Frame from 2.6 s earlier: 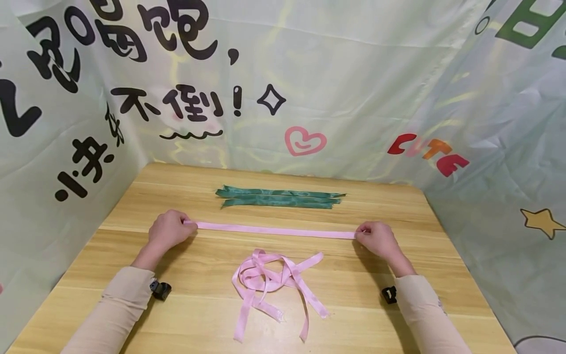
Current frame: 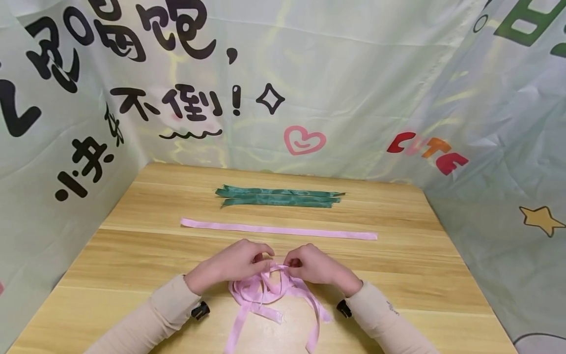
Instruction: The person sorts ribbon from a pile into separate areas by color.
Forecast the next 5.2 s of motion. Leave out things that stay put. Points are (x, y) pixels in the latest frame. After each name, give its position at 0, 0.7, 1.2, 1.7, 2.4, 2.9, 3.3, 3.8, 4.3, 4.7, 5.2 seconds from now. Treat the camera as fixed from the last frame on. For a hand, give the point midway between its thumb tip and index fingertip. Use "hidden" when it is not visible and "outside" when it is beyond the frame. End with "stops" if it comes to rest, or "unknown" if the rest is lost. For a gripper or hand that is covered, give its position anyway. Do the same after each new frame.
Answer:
pink ribbon: (276, 267) (278, 254) (277, 247) (275, 246) (276, 246) (277, 243) (278, 236) (277, 235) (278, 232) stops
pink ribbon: (265, 278) (268, 277) (263, 275) (267, 272) (271, 270) (273, 271) (268, 264) stops
left hand: (278, 262) (277, 262) (275, 263) (281, 252) (282, 257) (279, 253) (279, 244) (276, 244) (273, 241) (271, 242) (262, 248)
right hand: (290, 273) (288, 252) (292, 244) (290, 245) (287, 250) (288, 247) (280, 240) (286, 236) (290, 233) (297, 229) (310, 226)

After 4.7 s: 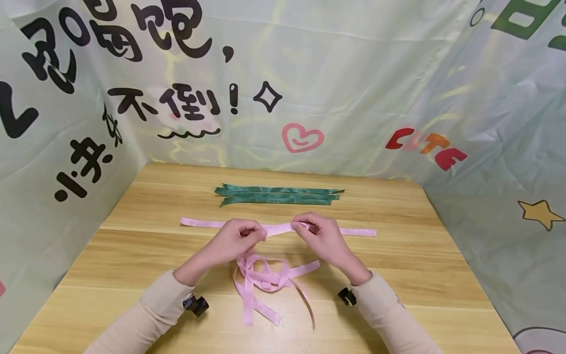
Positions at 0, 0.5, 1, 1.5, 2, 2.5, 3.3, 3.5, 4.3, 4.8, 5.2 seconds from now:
left hand: (269, 240) (260, 246) (240, 241) (222, 236) (203, 229) (194, 232) (195, 234) (196, 233) (197, 229) (184, 218) (211, 221)
right hand: (295, 227) (309, 223) (324, 223) (340, 221) (352, 224) (355, 230) (359, 242) (359, 242) (360, 240) (366, 232) (342, 231)

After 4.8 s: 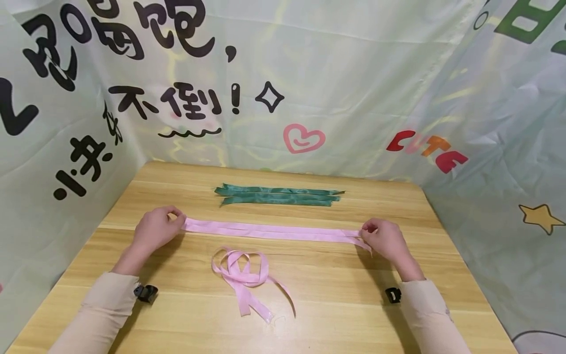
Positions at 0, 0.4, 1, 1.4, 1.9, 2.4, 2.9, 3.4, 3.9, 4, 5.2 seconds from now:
pink ribbon: (240, 254) (240, 254) (248, 261) (257, 267) (263, 268) (264, 271) (265, 260) (269, 262) (268, 257) (268, 257) (274, 242)
left hand: (185, 218) (211, 221) (251, 256) (258, 262) (261, 263) (264, 272) (269, 271) (259, 262) (247, 259) (246, 259) (234, 247)
right hand: (366, 234) (343, 233) (301, 244) (280, 263) (276, 274) (276, 279) (274, 266) (282, 270) (291, 266) (292, 266) (326, 244)

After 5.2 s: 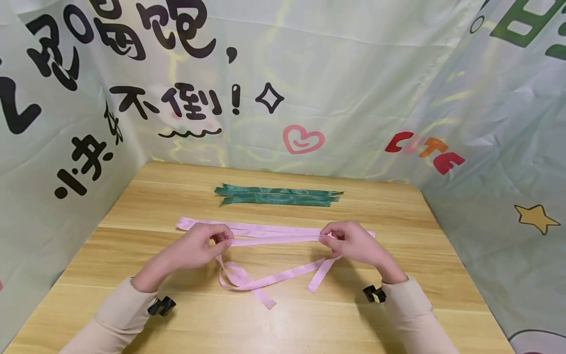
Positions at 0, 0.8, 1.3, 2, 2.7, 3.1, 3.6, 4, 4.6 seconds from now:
left hand: (234, 246) (210, 235) (199, 231) (188, 233) (185, 238) (186, 238) (185, 235) (177, 231) (172, 217)
right hand: (325, 243) (347, 233) (357, 233) (361, 247) (366, 250) (366, 252) (367, 251) (369, 249) (374, 230)

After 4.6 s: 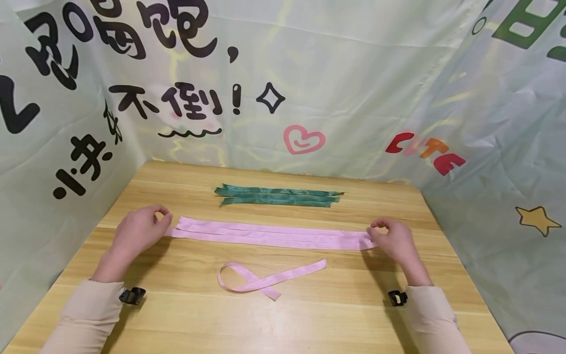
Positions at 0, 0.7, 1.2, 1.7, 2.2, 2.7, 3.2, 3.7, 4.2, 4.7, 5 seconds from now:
pink ribbon: (247, 288) (247, 288) (247, 288) (261, 285) (263, 283) (263, 280) (264, 269) (264, 260) (263, 250) stops
left hand: (172, 217) (232, 247) (254, 286) (254, 293) (255, 289) (261, 281) (257, 273) (247, 265) (227, 255) (213, 248) (209, 248)
right hand: (375, 231) (319, 247) (294, 267) (282, 279) (275, 285) (273, 284) (282, 275) (292, 266) (306, 258) (320, 257) (328, 260)

